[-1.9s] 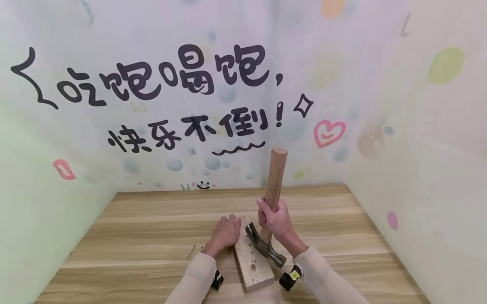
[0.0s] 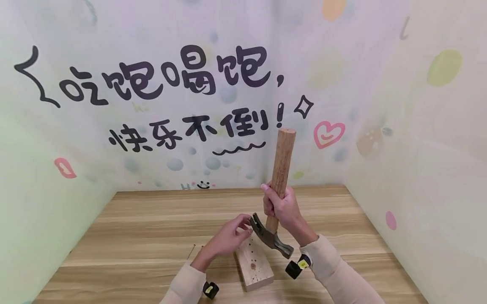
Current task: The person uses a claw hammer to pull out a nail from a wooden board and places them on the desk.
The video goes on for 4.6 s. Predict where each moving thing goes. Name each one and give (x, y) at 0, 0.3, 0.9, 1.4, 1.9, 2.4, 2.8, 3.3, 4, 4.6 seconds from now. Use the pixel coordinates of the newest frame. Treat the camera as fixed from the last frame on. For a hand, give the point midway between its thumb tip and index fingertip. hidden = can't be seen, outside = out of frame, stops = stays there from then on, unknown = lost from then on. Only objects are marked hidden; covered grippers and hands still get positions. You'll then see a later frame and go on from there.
claw hammer with wooden handle: (277, 194) (277, 195) (275, 197) (274, 200) (276, 200) (272, 207) (266, 210) stops
left hand: (253, 224) (254, 231) (253, 233) (251, 232) (247, 231) (235, 216) (220, 220) (197, 229) (187, 241) (187, 242)
right hand: (265, 193) (264, 194) (264, 196) (263, 197) (265, 194) (262, 201) (255, 207) stops

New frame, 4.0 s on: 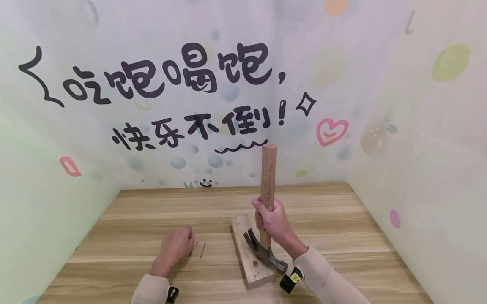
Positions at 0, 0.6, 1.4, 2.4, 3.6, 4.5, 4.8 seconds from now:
claw hammer with wooden handle: (266, 209) (268, 210) (268, 210) (269, 210) (284, 209) (298, 219) (298, 219)
left hand: (190, 239) (190, 240) (189, 241) (219, 228) (245, 217) stops
right hand: (253, 205) (255, 206) (255, 207) (256, 207) (274, 204) (290, 209) (287, 207)

